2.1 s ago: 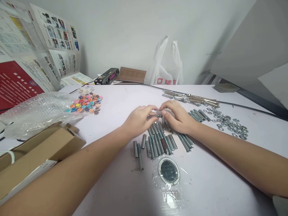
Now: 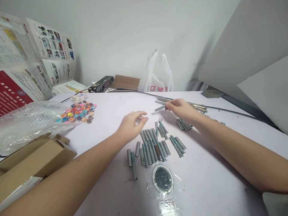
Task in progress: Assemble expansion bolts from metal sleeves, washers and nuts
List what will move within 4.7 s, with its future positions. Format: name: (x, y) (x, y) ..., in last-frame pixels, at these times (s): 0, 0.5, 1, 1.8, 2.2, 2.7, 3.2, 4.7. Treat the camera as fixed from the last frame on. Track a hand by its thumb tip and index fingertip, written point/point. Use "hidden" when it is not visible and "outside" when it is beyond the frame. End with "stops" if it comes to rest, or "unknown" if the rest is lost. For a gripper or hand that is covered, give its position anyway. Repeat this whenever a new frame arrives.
pile of washers and nuts: (216, 122) (216, 122) (216, 122) (216, 122) (216, 122) (219, 129) (219, 131) (210, 135)
left hand: (147, 119)/(148, 115) (146, 118)/(147, 120) (146, 118)/(147, 120) (147, 118)/(147, 122) stops

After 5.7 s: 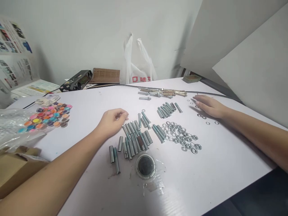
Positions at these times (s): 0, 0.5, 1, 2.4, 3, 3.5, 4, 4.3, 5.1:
threaded steel bolt: hidden hidden hidden hidden (140, 120) (140, 122) (130, 108) (115, 100) (132, 115)
metal sleeve: hidden hidden hidden hidden (144, 123) (144, 123) (144, 123) (144, 123) (131, 105)
left hand: (128, 114)/(129, 117) (128, 113)/(129, 117) (128, 114)/(129, 117) (127, 114)/(130, 118) (127, 114)/(129, 117) (133, 117)/(141, 118) (128, 111)/(128, 114) (120, 104)/(123, 103) (136, 119)/(133, 122)
right hand: (198, 101)/(193, 98) (203, 119)/(192, 109) (184, 123)/(175, 120) (168, 110)/(161, 104) (143, 109)/(146, 110) (140, 105)/(138, 105) (142, 103)/(140, 103) (142, 115)/(148, 120) (133, 105)/(132, 105)

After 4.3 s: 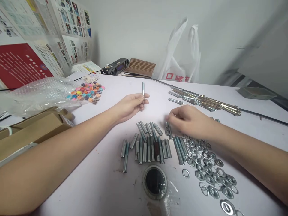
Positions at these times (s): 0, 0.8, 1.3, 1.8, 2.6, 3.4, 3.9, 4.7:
threaded steel bolt: (143, 92) (155, 114) (155, 113) (156, 111) stops
metal sleeve: (167, 128) (159, 104) (156, 111) stops
flat steel washer: hidden hidden hidden (156, 117) (158, 110) stops
left hand: (148, 98)/(150, 98) (159, 120)/(154, 122) (157, 120)/(156, 121) (159, 113)/(161, 109) (162, 116)/(164, 112) (160, 118)/(160, 116) (159, 118)/(159, 117) (159, 118)/(158, 118)
right hand: (169, 118)/(173, 127) (162, 104)/(160, 103) (157, 113)/(156, 112) (159, 117)/(156, 116) (158, 108)/(157, 108) (172, 124)/(173, 125) (188, 136)/(189, 137) (195, 140)/(194, 141)

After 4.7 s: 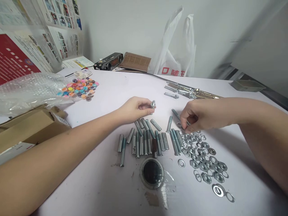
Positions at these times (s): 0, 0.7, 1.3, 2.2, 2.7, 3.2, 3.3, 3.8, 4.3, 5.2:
small lock washer: (185, 131) (180, 136) (155, 105) stops
steel hex nut: hidden hidden hidden hidden hidden hidden (180, 137) (178, 137) (159, 104) (155, 105)
right hand: (189, 132)/(188, 133) (185, 135)/(196, 136) (157, 103)/(157, 109) (186, 125)/(194, 129) (186, 136)/(202, 135) unknown

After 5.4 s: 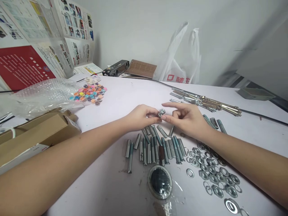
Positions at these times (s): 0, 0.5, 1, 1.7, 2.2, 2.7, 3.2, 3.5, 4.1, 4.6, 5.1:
threaded steel bolt: (160, 113) (160, 114) (160, 115) (160, 115) (162, 114) (174, 104) (225, 110) (227, 110) (230, 110) (222, 117) (222, 117)
metal sleeve: (160, 114) (159, 114) (159, 115) (159, 115) (161, 114) (174, 104) (225, 110) (227, 110) (230, 110) (222, 117) (222, 117)
flat steel washer: (162, 113) (161, 113) (161, 114) (161, 114) (164, 113) (178, 99) hidden hidden hidden hidden hidden
small lock washer: (162, 112) (161, 112) (161, 113) (161, 113) (165, 112) (178, 99) hidden hidden hidden hidden hidden
steel hex nut: (162, 112) (162, 111) (162, 113) (162, 113) (165, 111) (180, 98) hidden hidden hidden hidden hidden
threaded steel bolt: (221, 126) (221, 126) (221, 126) (221, 126) (221, 126) (221, 126) (221, 126) (221, 126) (221, 126) (221, 126) (201, 112)
left hand: (162, 121)/(159, 123) (161, 121)/(160, 124) (161, 121)/(160, 124) (161, 122)/(158, 125) (162, 118)/(162, 120) (162, 116)/(162, 112) (157, 113)/(155, 117) (157, 113)/(155, 118) (157, 113)/(154, 118) (157, 113)/(154, 118) (164, 117)/(163, 114)
right hand: (163, 118)/(160, 107) (167, 118)/(162, 108) (167, 117)/(162, 110) (168, 116)/(163, 109) (166, 117)/(164, 115) (182, 101)/(178, 103) (230, 104)/(234, 111) unknown

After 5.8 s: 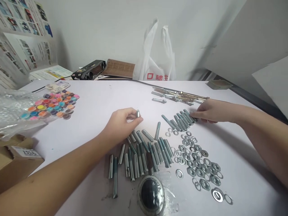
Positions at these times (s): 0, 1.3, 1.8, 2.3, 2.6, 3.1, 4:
dark metal sleeve: (194, 116) (139, 108) (141, 114) (140, 116) (139, 116) stops
flat steel washer: hidden hidden hidden hidden (175, 150) (172, 150) (140, 113)
left hand: (144, 119)/(141, 119) (142, 122)/(143, 120) (142, 122)/(142, 122) (146, 122)/(144, 114) (145, 119)/(145, 117) (145, 119)/(145, 118) (144, 119)/(148, 117)
right hand: (190, 115)/(207, 122) (140, 115)/(140, 115) (162, 125)/(166, 127) (171, 136)/(173, 137) (179, 149)/(184, 151) (175, 154)/(177, 153) (143, 114)/(146, 113)

